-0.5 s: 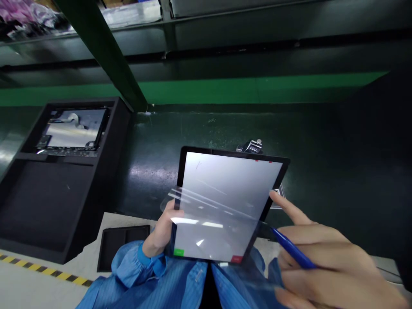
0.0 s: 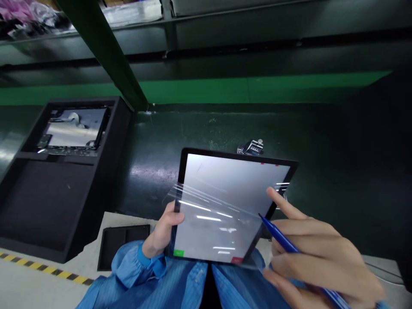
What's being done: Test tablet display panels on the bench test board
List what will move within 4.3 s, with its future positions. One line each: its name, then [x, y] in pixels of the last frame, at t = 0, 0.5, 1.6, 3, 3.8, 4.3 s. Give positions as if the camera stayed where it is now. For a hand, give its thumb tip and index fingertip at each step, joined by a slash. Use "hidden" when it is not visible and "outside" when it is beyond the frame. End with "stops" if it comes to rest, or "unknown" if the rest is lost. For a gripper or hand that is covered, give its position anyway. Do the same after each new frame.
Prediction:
tablet display panel: [225, 206] [227, 207] [219, 204] [211, 204] [214, 207] [209, 203]
blue marker pen: [301, 260] [276, 258] [304, 286] [276, 261] [276, 271] [354, 288]
clear protective film: [220, 225] [227, 214] [204, 236] [212, 221] [217, 214] [209, 203]
left hand: [179, 211]/[190, 207] [183, 211]/[197, 203] [182, 204]/[189, 200] [175, 204]/[183, 199] [178, 208]/[185, 202] [177, 201]/[185, 193]
right hand: [264, 251]/[281, 277] [242, 238]/[267, 268] outside [240, 231]/[251, 257] [240, 232]/[253, 258] [260, 249]/[268, 239]

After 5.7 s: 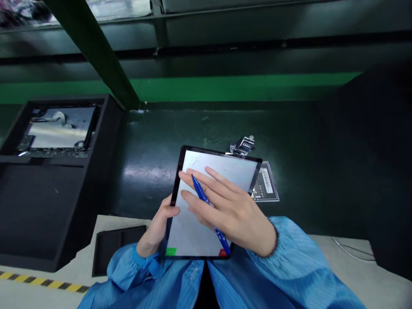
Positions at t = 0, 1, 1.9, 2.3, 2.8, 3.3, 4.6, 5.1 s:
tablet display panel: [209, 203] [203, 198] [210, 199] [217, 202] [218, 202] [214, 200] [211, 200] [194, 192]
blue marker pen: [211, 215] [221, 221] [309, 216] [316, 250] [310, 248] [304, 247] hidden [276, 182]
clear protective film: [209, 203] [203, 198] [215, 201] [218, 217] [214, 220] [210, 224] [211, 200] [194, 192]
left hand: [178, 207]/[190, 195] [169, 191]/[172, 198] [169, 203]/[180, 201] [169, 210]/[175, 214] [166, 213]/[177, 212] [170, 208]/[177, 210] [172, 199]/[174, 209] unknown
right hand: [197, 195]/[188, 185] [202, 215]/[195, 201] [255, 198]/[269, 210] [283, 275]/[320, 292] unknown

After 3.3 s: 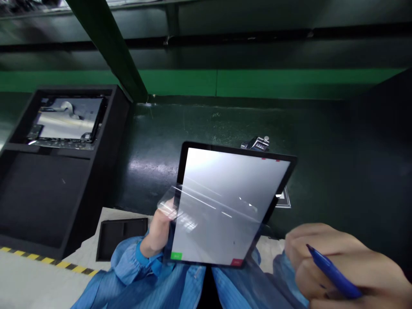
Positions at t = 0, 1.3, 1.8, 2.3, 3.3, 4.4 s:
tablet display panel: [223, 204] [220, 203] [201, 193] [187, 185] [195, 232] [185, 189]
blue marker pen: [336, 274] hidden [290, 188] [284, 186] [318, 249] [252, 188]
clear protective film: [220, 232] [220, 204] [201, 193] [187, 184] hidden hidden
left hand: [176, 209]/[183, 211] [179, 200]/[180, 210] unknown

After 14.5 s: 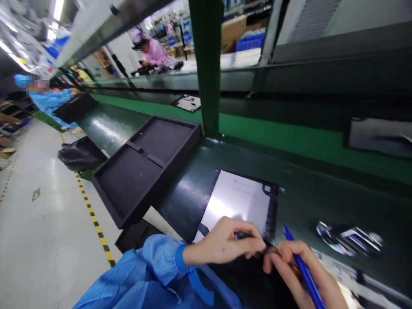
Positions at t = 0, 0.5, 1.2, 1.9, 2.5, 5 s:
blue marker pen: hidden [333, 305] [328, 307] outside [307, 303] outside
orange flex cable: hidden [279, 263] [270, 265] [271, 268] hidden [277, 255]
left hand: [272, 245]/[257, 250] [267, 244]/[259, 252] [264, 251]/[256, 252] [271, 262]/[263, 266] [244, 234]/[245, 233] unknown

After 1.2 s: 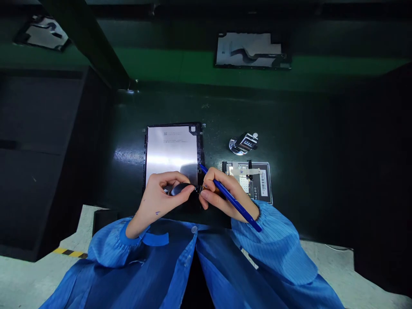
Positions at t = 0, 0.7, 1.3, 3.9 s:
blue marker pen: [230, 198] [230, 200] [220, 204] [270, 187]
orange flex cable: [204, 189] [205, 190] hidden [209, 178]
left hand: [193, 186]/[190, 189] [198, 190]/[195, 196] [174, 182]/[177, 180] unknown
right hand: [200, 193]/[214, 192] [199, 197]/[214, 194] [199, 193]/[207, 193] [259, 170]/[253, 167]

